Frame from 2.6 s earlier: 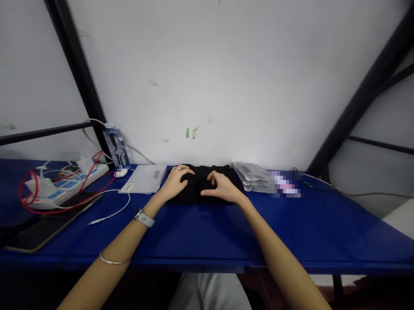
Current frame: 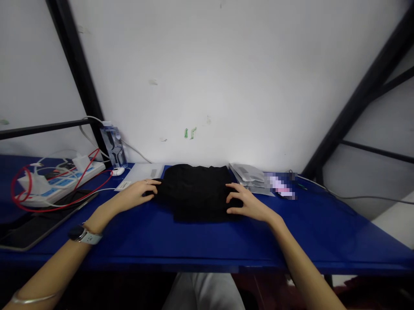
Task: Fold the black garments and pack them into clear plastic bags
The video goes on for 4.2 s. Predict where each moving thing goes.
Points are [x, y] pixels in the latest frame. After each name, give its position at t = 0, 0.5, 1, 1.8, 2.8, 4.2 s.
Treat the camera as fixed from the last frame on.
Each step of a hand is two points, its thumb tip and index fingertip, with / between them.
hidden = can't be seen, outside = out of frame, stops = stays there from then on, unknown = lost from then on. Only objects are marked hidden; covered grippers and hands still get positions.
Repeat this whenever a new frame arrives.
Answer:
black garment: [197, 195] [198, 189] [199, 227] [202, 182] [204, 186] [204, 186]
clear plastic bag: [249, 173] [249, 173] [249, 173] [249, 173] [218, 155] [204, 176]
left hand: [154, 196]/[155, 197] [152, 166]/[153, 169] [160, 181]/[155, 188] [185, 180]/[185, 172] [187, 186]/[188, 177] [191, 176]/[193, 178]
right hand: [229, 210]/[229, 206] [248, 179]/[247, 182] [251, 190]/[249, 189] [206, 184]/[207, 177] [234, 167]/[226, 157] [220, 183]/[219, 186]

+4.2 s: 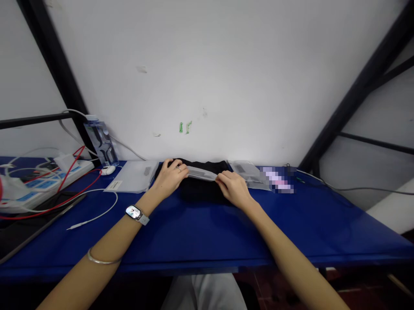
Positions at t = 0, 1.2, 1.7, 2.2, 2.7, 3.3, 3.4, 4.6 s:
black garment: hidden [201, 178] [212, 170] [223, 184] [218, 184] [209, 208] [208, 203] [208, 195]
clear plastic bag: [201, 173] [196, 169] [194, 173] [155, 157] [137, 174] [130, 177] stops
left hand: [187, 173]/[189, 175] [189, 171]/[190, 171] [184, 170]/[191, 167] [129, 141]/[131, 141] [140, 185]/[142, 181] [194, 170]/[195, 155] [187, 175]/[190, 162] [158, 154]/[166, 149]
right hand: [218, 179]/[217, 182] [206, 185]/[205, 171] [223, 169]/[217, 163] [228, 170]/[229, 174] [228, 171]/[229, 170] [202, 177]/[193, 169] [203, 174]/[199, 166] [259, 193]/[249, 203]

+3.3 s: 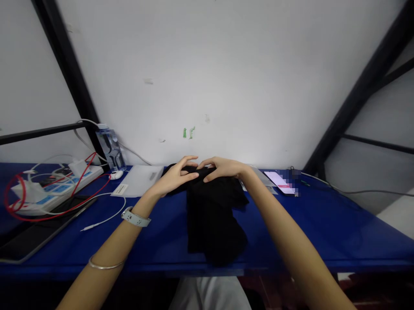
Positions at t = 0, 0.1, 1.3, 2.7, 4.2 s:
black garment: [213, 211] [212, 206] [215, 199] [205, 183] [199, 194]
clear plastic bag: [261, 178] [261, 178] [261, 178] [249, 175] [191, 178]
left hand: [198, 174]/[198, 160] [191, 179]/[194, 167] [164, 160]/[171, 155] [185, 179]/[186, 173] [210, 192]/[212, 191]
right hand: [206, 181]/[197, 173] [206, 178]/[202, 170] [261, 196]/[251, 206] [239, 181]/[243, 173] [211, 192]/[216, 194]

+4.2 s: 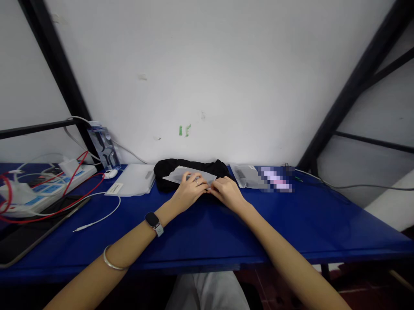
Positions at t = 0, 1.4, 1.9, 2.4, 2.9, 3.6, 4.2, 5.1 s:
black garment: hidden hidden hidden [198, 178] [220, 152] [218, 170] [202, 176] [200, 182]
clear plastic bag: [188, 176] [194, 172] [195, 172] [195, 172] [189, 168] [137, 173] [131, 181] [131, 181]
left hand: [207, 190]/[209, 188] [177, 167]/[179, 166] [179, 169]/[182, 167] [186, 175]/[191, 171] [171, 161]/[174, 160] [131, 168]/[133, 168] [191, 179]/[194, 164] [176, 173]/[189, 169]
right hand: [208, 189]/[213, 191] [214, 182]/[208, 181] [215, 182]/[208, 181] [203, 181]/[203, 174] [223, 159]/[224, 149] [220, 168]/[219, 165] [219, 174]/[207, 170] [209, 188]/[211, 186]

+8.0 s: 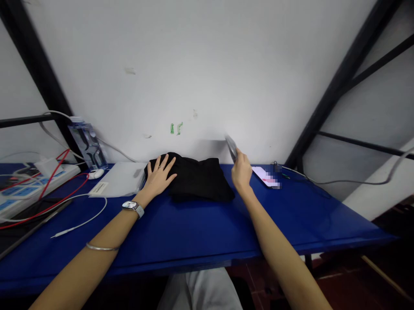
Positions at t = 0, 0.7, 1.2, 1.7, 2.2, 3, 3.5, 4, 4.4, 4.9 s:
black garment: hidden hidden hidden hidden hidden hidden hidden [193, 179] [192, 180] [195, 168]
clear plastic bag: [231, 148] [186, 174] [176, 174] [187, 169] [185, 171] [189, 173] [187, 174] [188, 172] [187, 173] [181, 174]
left hand: [176, 173]/[175, 158] [180, 177]/[187, 171] [196, 186]/[199, 186] [162, 170]/[168, 169] [169, 170]/[170, 169] [178, 175]/[176, 173] [179, 176]/[177, 174] [179, 179]/[180, 176] [181, 182]/[182, 178] [172, 167]/[177, 165]
right hand: [239, 162]/[236, 148] [204, 182]/[203, 183] [199, 185]/[198, 190] [215, 174]/[214, 179] [206, 182]/[201, 182] [206, 177]/[203, 178] [206, 181]/[200, 182] [200, 184]/[198, 176] [198, 184]/[196, 173] [208, 172]/[202, 165]

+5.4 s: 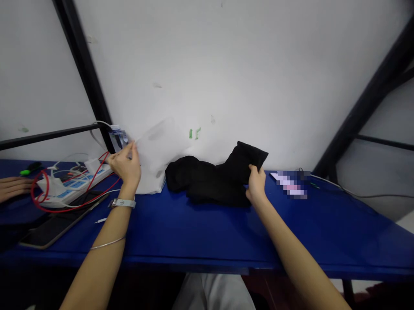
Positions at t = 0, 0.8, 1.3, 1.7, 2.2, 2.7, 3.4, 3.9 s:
black garment: [243, 164] [218, 179] [211, 181] [200, 178] [204, 185] [200, 178] [205, 172] [214, 174]
clear plastic bag: [154, 146] [149, 174] [143, 179] stops
left hand: [134, 146]/[133, 142] [158, 187]/[162, 181] [212, 176]/[214, 174] [177, 173]/[178, 165] [198, 181]/[201, 178] [172, 173]/[180, 156] [163, 147]/[165, 148] [170, 144]/[172, 150]
right hand: [251, 165]/[250, 162] [225, 174]/[222, 170] [221, 178]/[217, 175] [226, 187]/[219, 188] [212, 200]/[213, 194] [230, 182]/[225, 181] [248, 153]/[248, 153] [245, 136]/[247, 134]

